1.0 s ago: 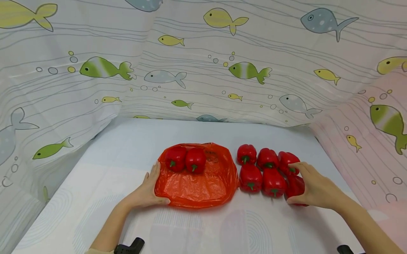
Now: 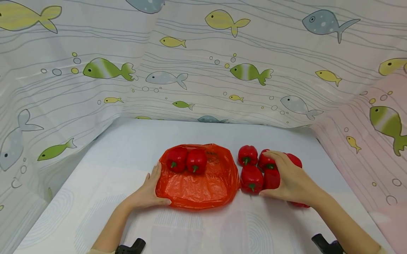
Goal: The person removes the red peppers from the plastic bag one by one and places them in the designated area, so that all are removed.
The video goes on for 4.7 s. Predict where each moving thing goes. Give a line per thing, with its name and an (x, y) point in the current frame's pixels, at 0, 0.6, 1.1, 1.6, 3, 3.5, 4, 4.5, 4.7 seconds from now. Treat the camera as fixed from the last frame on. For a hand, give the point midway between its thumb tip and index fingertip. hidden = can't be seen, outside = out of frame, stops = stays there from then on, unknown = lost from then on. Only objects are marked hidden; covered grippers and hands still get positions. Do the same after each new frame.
right hand: (259, 174) (244, 168) (231, 167) (218, 166) (185, 158) (182, 153) (185, 158) stops

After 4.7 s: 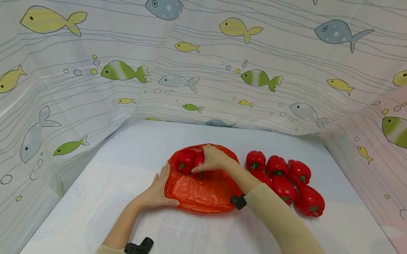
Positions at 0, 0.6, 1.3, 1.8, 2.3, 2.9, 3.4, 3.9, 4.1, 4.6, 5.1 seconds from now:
red bell pepper: (202, 163) (199, 153) (206, 153) (219, 157) (239, 164) (257, 169) (273, 180) (287, 188) (287, 194) (278, 211) (275, 211)
right hand: (193, 161) (190, 152) (197, 152) (210, 158) (231, 164) (249, 170) (265, 180) (278, 190) (276, 196) (265, 215) (262, 214)

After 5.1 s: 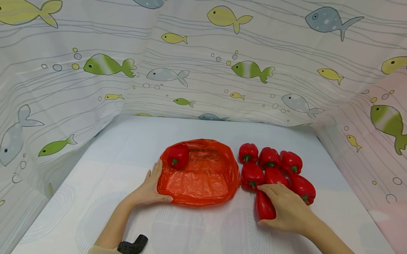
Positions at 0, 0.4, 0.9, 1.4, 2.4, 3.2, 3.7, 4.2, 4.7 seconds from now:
right hand: (255, 207) (254, 209) (251, 201) (234, 180) (199, 170) (180, 159) (174, 156) (170, 154) (170, 155)

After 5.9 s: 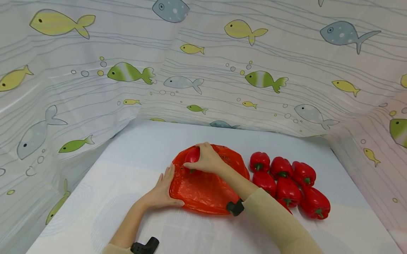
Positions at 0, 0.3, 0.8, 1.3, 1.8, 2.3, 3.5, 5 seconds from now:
red bell pepper: (193, 157) (195, 151) (203, 149) (212, 151) (221, 150) (230, 152) (253, 157) (312, 185)
right hand: (187, 156) (188, 149) (195, 147) (205, 151) (213, 150) (223, 152) (247, 154) (306, 181)

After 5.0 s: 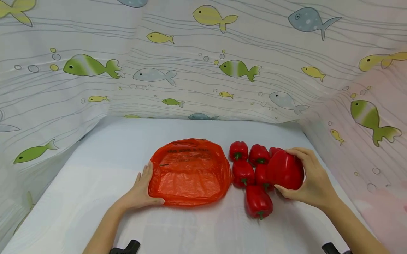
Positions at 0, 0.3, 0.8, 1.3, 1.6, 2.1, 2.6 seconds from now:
red bell pepper: (285, 171) (288, 175) (288, 196) (282, 203) (281, 205) stops
right hand: (279, 168) (281, 173) (280, 197) (273, 206) (272, 209) (270, 208) unknown

